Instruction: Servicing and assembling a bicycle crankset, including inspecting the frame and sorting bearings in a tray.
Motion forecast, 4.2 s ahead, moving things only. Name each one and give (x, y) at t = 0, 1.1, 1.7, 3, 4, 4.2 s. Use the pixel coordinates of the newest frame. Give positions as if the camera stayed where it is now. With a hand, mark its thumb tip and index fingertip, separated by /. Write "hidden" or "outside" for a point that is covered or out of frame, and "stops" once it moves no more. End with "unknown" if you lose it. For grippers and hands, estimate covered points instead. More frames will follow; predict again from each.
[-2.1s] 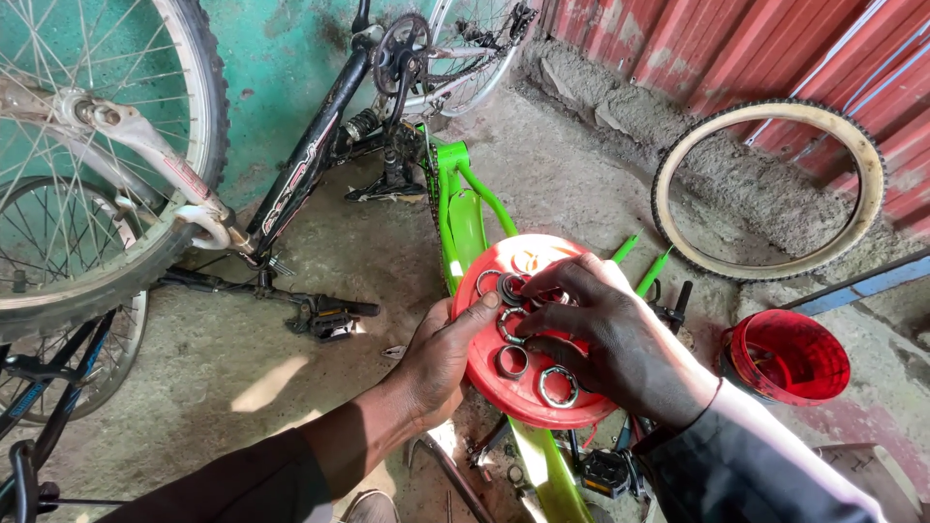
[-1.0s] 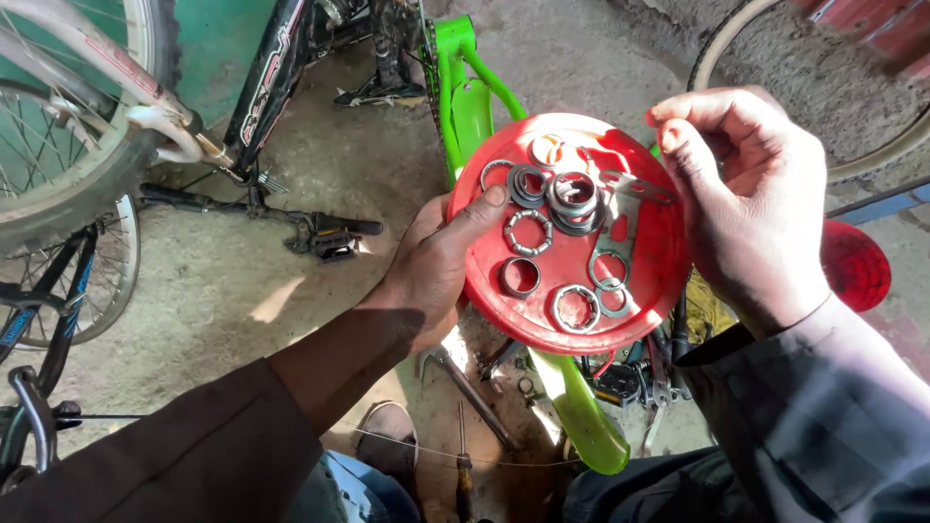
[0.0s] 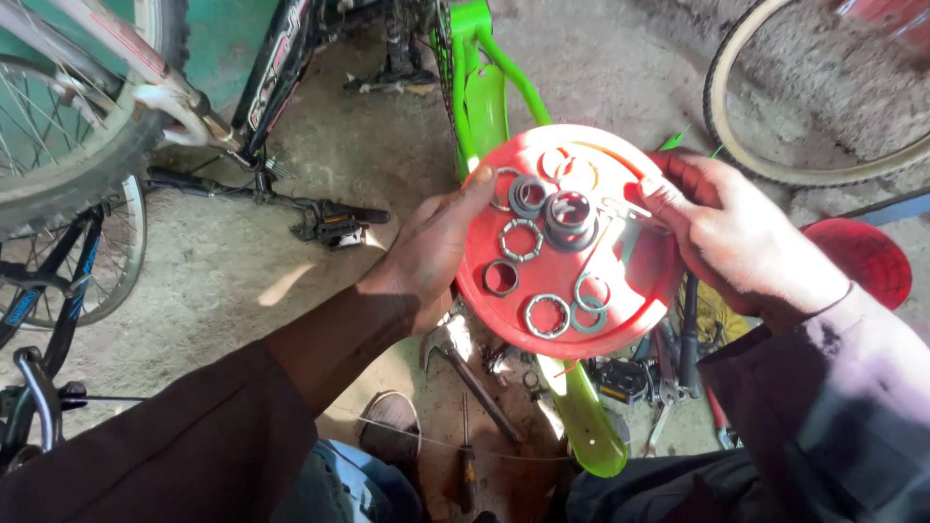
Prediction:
round red plastic tray: (570, 240) (555, 303) stops
steel bearing cup: (570, 212) (576, 256) (591, 230) (579, 201) stops
thin metal washer ring: (575, 174) (575, 174) (575, 174) (565, 241) (578, 221) (592, 203)
left hand: (484, 179)/(521, 200) (496, 229)/(520, 239) (489, 217)/(507, 230) stops
right hand: (650, 199)/(633, 188) (583, 286)/(578, 243) (596, 251)/(590, 223) (591, 248)/(583, 231) (598, 225)/(598, 210) (606, 208)/(605, 203)

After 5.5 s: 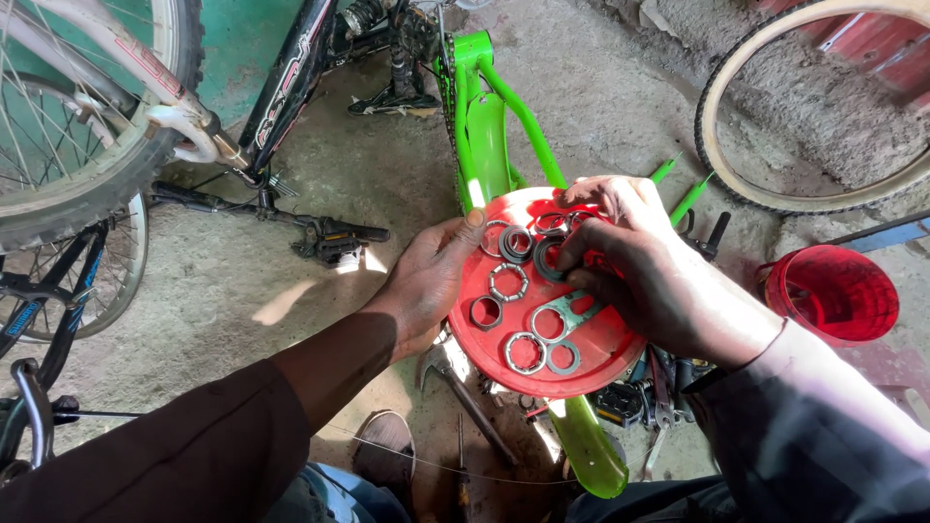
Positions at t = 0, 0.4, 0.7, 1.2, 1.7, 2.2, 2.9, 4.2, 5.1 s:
round red plastic tray: (548, 292) (546, 291) (546, 291) (531, 274) (540, 295) (542, 286) (544, 285) (541, 284) (543, 292)
flat silver metal bracket: (570, 311) (570, 311) (570, 311) (570, 311) (555, 279) (579, 250) (561, 230) (559, 272) (554, 279)
left hand: (474, 218)/(502, 234) (474, 216)/(500, 233) (473, 215)/(502, 234) (460, 204)/(483, 219) (472, 219)/(491, 236) (465, 212)/(485, 229) (484, 231)/(492, 235) (495, 239)/(499, 233) (500, 241)/(506, 237)
right hand: (576, 289)/(566, 269) (577, 291)/(564, 269) (574, 283)/(563, 236) (559, 338)/(525, 301) (571, 302)/(552, 259) (597, 231)/(595, 207) (601, 245)/(601, 222) (575, 298)/(572, 283) (579, 307)/(556, 283)

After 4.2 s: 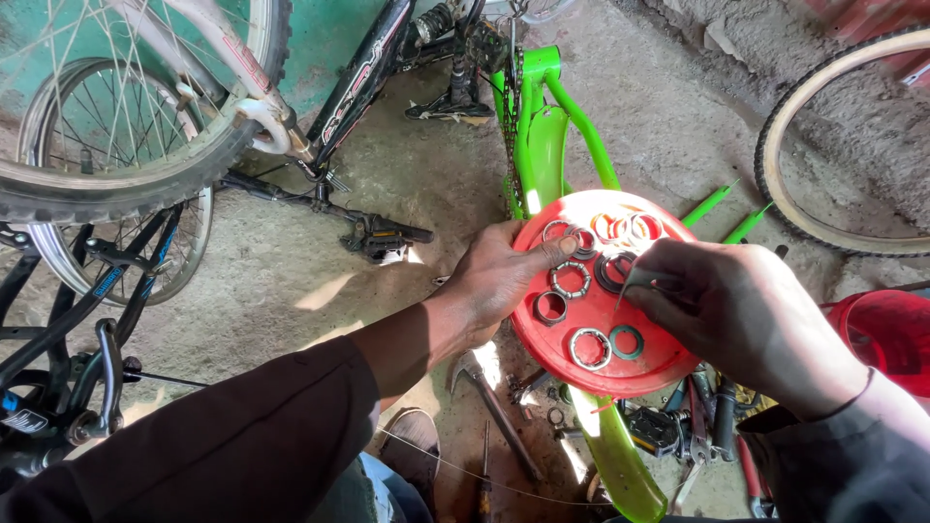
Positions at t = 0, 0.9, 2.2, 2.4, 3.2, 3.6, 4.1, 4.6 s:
flat silver metal bracket: (639, 282) (634, 288) (643, 271) (645, 262) (635, 270) (629, 272) (626, 267) (614, 271)
right hand: (647, 310)/(644, 295) (650, 320)/(628, 293) (660, 299)/(637, 269) (670, 300)/(647, 276) (642, 312)/(628, 256) (647, 317)/(623, 262) (643, 306)/(610, 267) (636, 311)/(593, 272)

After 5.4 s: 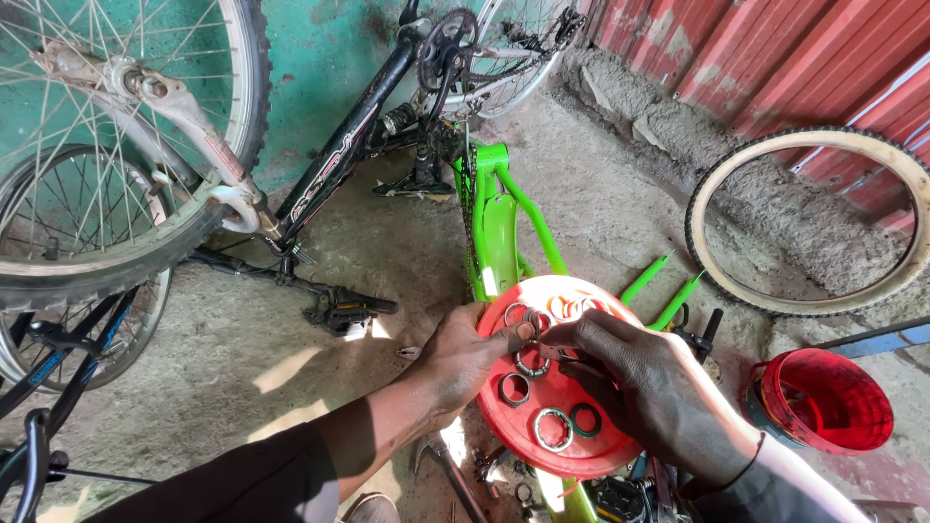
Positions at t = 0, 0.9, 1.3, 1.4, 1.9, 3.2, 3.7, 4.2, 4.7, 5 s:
round red plastic tray: (562, 376) (567, 374) (566, 373) (564, 372) (567, 377) (579, 393) stops
flat silver metal bracket: (559, 350) (558, 353) (562, 350) (564, 346) (567, 345) (562, 368) (566, 371) (565, 372) (570, 362) (569, 364)
left hand: (530, 331)/(529, 319) (532, 327)/(532, 316) (528, 327)/(530, 316) (527, 329)/(529, 315) (533, 331)/(531, 317) (537, 344)/(536, 326) stops
right hand: (584, 383)/(546, 353) (580, 384)/(542, 353) (586, 383)/(551, 353) (586, 386)/(556, 343) (592, 389)/(560, 344) (591, 376)/(571, 368) (601, 375)/(581, 366) (590, 374)/(576, 366) (604, 371)/(582, 362) (605, 371)/(580, 361)

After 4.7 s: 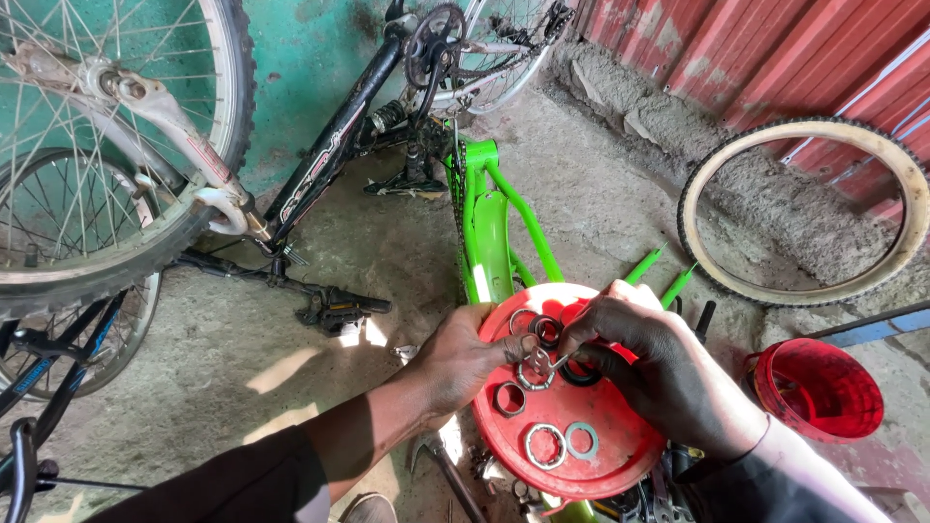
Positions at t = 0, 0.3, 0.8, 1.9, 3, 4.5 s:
round red plastic tray: (570, 391) (569, 392) (569, 394) (563, 377) (547, 329) (546, 326)
flat silver metal bracket: (557, 362) (556, 364) (556, 364) (582, 315) (604, 277) (607, 277)
left hand: (530, 349)/(532, 329) (530, 348)/(532, 329) (530, 350)/(534, 328) (511, 316)/(520, 316) (487, 282)/(498, 294) (486, 280)/(498, 294)
right hand: (591, 370)/(569, 361) (592, 370)/(566, 361) (591, 366)/(570, 354) (598, 325)/(594, 318) (629, 329)/(611, 312) (640, 324)/(605, 300)

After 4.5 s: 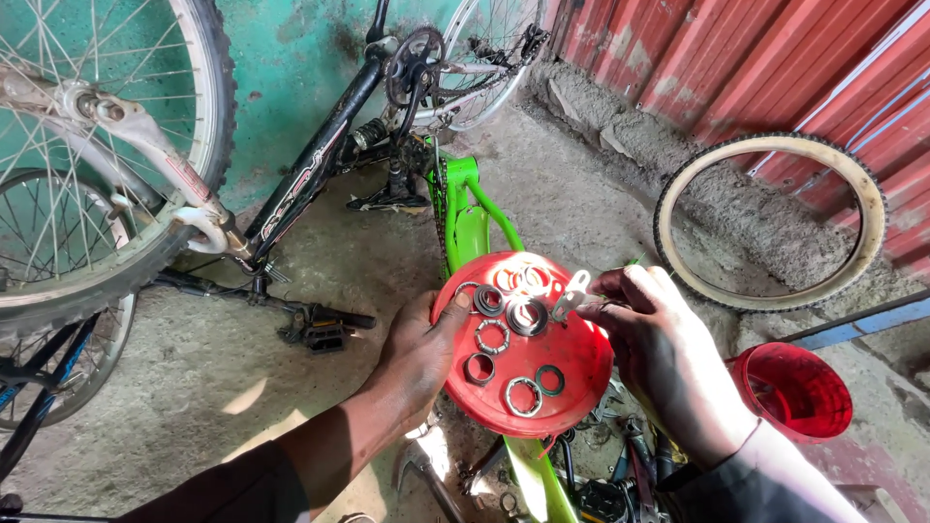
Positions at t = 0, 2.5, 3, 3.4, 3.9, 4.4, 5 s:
round red plastic tray: (522, 344) (605, 388) (652, 399) (684, 399) (621, 415) (603, 413) (606, 415)
flat silver metal bracket: (575, 296) (705, 403) stops
bright green bicycle frame: (471, 244) (471, 244) (471, 244) (471, 244) (471, 244) (492, 294) (480, 289)
left hand: (462, 300)/(474, 314) (541, 345)/(563, 336) (585, 340)/(598, 353) (588, 356)/(591, 356) (469, 274)/(446, 269) (446, 277)/(450, 284) (440, 255)/(436, 268)
right hand: (610, 341)/(576, 318) outside (721, 405)/(698, 383) (748, 415)/(730, 394) (651, 440)/(649, 433) (629, 441)/(629, 434) (628, 450)/(620, 452)

